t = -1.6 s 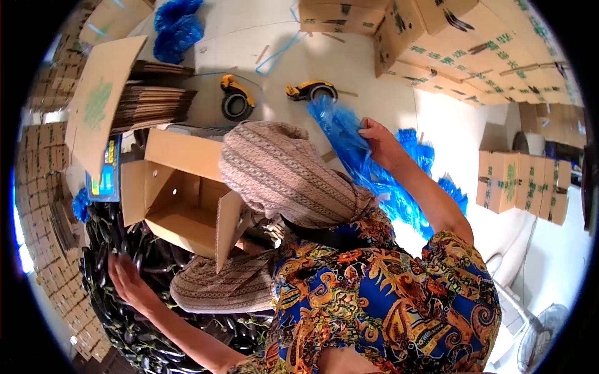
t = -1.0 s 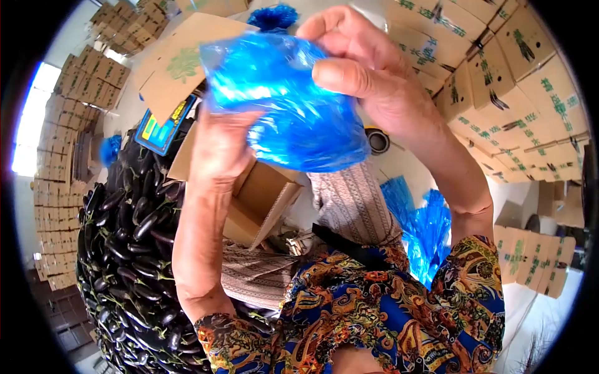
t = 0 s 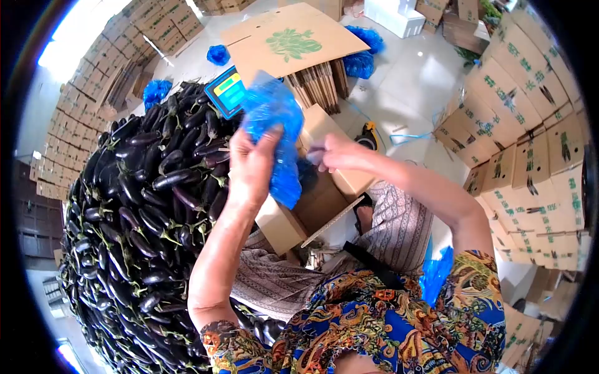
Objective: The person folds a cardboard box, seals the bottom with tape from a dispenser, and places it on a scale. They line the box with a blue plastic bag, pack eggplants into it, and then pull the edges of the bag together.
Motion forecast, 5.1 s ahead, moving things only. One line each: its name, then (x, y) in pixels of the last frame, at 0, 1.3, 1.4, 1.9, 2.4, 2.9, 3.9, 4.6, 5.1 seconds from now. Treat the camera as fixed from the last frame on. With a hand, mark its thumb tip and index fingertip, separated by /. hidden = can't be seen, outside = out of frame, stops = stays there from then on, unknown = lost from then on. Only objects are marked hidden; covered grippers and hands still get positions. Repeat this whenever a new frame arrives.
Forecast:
blue plastic bag: (276, 136) (346, 194) (343, 192) (332, 181) (299, 202) (288, 166) (286, 146) (282, 141) (289, 170)
left hand: (280, 125)/(281, 118) (320, 147)/(320, 137) (312, 147)/(311, 139) (283, 143)/(280, 140) (223, 180)/(227, 184) (198, 157)/(204, 159) (208, 181)/(200, 174) (277, 190)/(270, 149) (276, 240)/(281, 231)
right hand: (308, 158)/(311, 159) (321, 162)/(319, 147) (324, 161)/(319, 147) (336, 132)/(324, 134) (378, 116)/(368, 112) (374, 87)/(368, 86) (385, 128)/(388, 127) (317, 158)/(314, 154) (375, 214)/(375, 208)

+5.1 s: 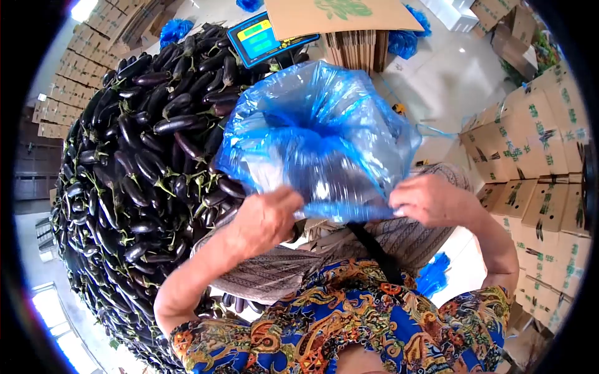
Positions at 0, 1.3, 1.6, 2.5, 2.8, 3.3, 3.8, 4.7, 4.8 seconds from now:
blue plastic bag: (318, 140) (312, 155) (311, 152) (316, 164) (315, 169) (293, 158) (290, 154) (291, 152) (288, 148)
open cardboard box: (318, 154) (318, 154) (318, 154) (310, 165) (309, 171) (305, 164) stops
left hand: (287, 216)/(296, 208) (238, 159)/(237, 156) (238, 163)/(240, 156) (257, 151)/(266, 152) (247, 149)/(250, 151) (232, 117)/(239, 114) (243, 109)/(246, 110) (242, 122)/(249, 126) (243, 119)/(251, 123)
right hand: (400, 213)/(403, 206) (367, 205)/(361, 201) (384, 236)/(374, 227) (345, 147)/(345, 132) (352, 159)/(362, 145) (325, 82)/(339, 68) (296, 78)/(299, 74) (273, 94)/(281, 88) (271, 77)/(282, 74)

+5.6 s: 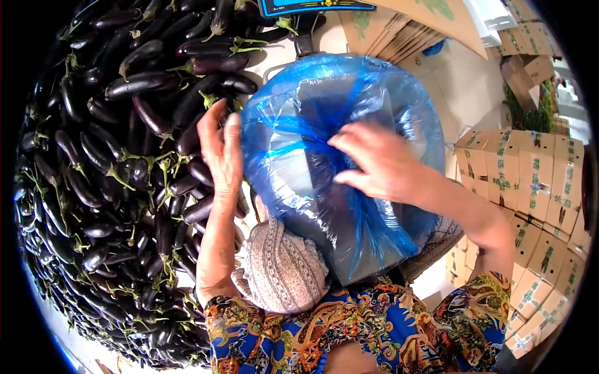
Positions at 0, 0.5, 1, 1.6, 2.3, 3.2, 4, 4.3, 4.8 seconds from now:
blue plastic bag: (339, 164) (339, 162) (342, 152) (329, 161) (307, 162) (332, 164) (310, 129) (304, 131) (304, 139)
dark purple eggplant: (198, 209) (198, 209) (198, 209) (198, 209) (192, 212) (228, 144) hidden hidden hidden
left hand: (234, 118)/(222, 104) (258, 116)/(245, 83) (277, 93)/(276, 100) (270, 87)/(276, 94) (199, 188)/(191, 187) (215, 144)/(218, 97) (364, 146)/(363, 136) (341, 184)/(348, 182) (227, 105)/(208, 99)
right hand: (341, 179)/(339, 144) (338, 184)/(334, 174) (347, 196)/(349, 183) (358, 74)/(367, 61) (316, 61)/(337, 52) (312, 63)/(314, 56) (318, 95)/(303, 42) (313, 93)/(296, 42) (320, 93)/(287, 55)

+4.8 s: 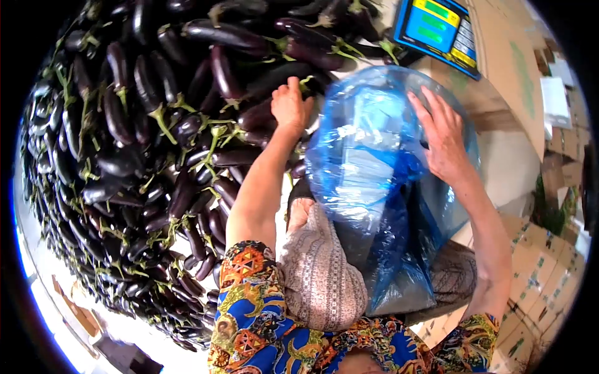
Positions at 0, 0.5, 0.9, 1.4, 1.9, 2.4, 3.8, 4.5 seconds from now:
blue plastic bag: (393, 178) (431, 203) (412, 201) (380, 190) (405, 208) (428, 201) (407, 197) (389, 199)
dark purple eggplant: (301, 101) (383, 155) (447, 234) (436, 212) (426, 193) (415, 177) stops
left hand: (310, 100)/(295, 86) (367, 192)/(360, 151) (378, 158)/(358, 90) (329, 103)/(330, 99) (342, 95)/(354, 96) (346, 81)/(352, 73) (327, 122)/(337, 128) (325, 191)/(322, 191)
right hand: (419, 141)/(413, 95) (474, 201)/(439, 179) (451, 226)/(441, 205) (393, 151)/(398, 149) (428, 183)/(467, 153) (509, 166)/(505, 162) (448, 165)/(443, 166) (449, 184)/(447, 186)

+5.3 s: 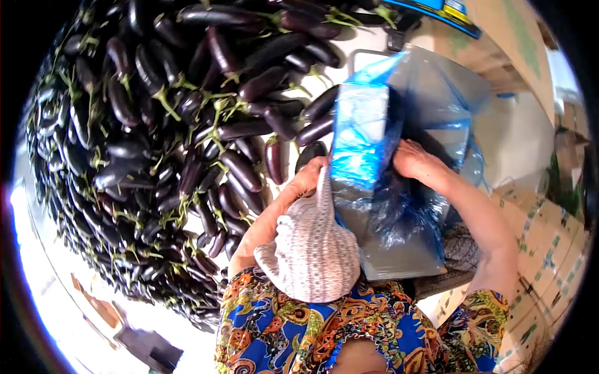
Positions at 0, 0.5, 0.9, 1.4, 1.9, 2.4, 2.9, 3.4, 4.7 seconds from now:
dark purple eggplant: (241, 170) (241, 170) (241, 170) (233, 166) (244, 179) (258, 167) (277, 156) (432, 152) hidden
dark purple eggplant: (316, 129) (316, 129) (316, 129) (316, 129) hidden hidden hidden hidden (311, 114)
left hand: (334, 172)/(339, 167) (341, 173)/(345, 167) (340, 177)/(344, 168) (242, 161)/(214, 158) (237, 172)/(239, 163) (264, 186)/(251, 144) (299, 177)/(270, 137) (413, 165)/(458, 146) (313, 129)/(302, 114)
right hand: (398, 162)/(390, 155) (388, 159)/(383, 150) (388, 166)/(384, 158) (401, 166)/(398, 161) (364, 195)/(364, 191) (368, 133)/(369, 138) (403, 124)/(403, 124) (448, 120)/(429, 118) (386, 140)/(389, 130)

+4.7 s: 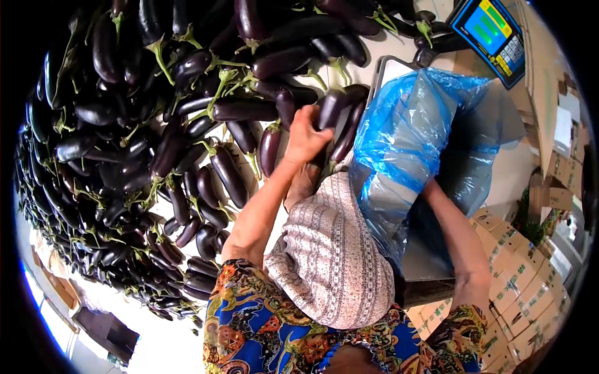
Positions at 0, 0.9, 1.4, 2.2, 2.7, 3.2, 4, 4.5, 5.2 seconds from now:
blue plastic bag: (426, 159) (426, 159) (389, 151) (411, 163) (414, 159) (396, 154) (397, 157) (400, 163) (415, 147)
dark purple eggplant: (329, 110) (485, 212) (384, 192) (397, 198) (426, 199) (412, 185) (393, 184) hidden hidden
left hand: (328, 127)/(319, 108) (464, 202)/(507, 185) (320, 158)/(324, 151) (388, 149)/(365, 106) (374, 153)/(364, 165) (332, 173)/(335, 168) (370, 172)/(372, 165) (354, 199)/(351, 189) (175, 189)/(151, 185)
right hand: (395, 153)/(397, 143) (492, 209)/(472, 179) (388, 175)/(404, 154) (391, 221)/(387, 197) (451, 167)/(444, 169) (423, 143)/(424, 155) (399, 168)/(400, 168) (375, 171)/(372, 162) (394, 184)/(383, 171)

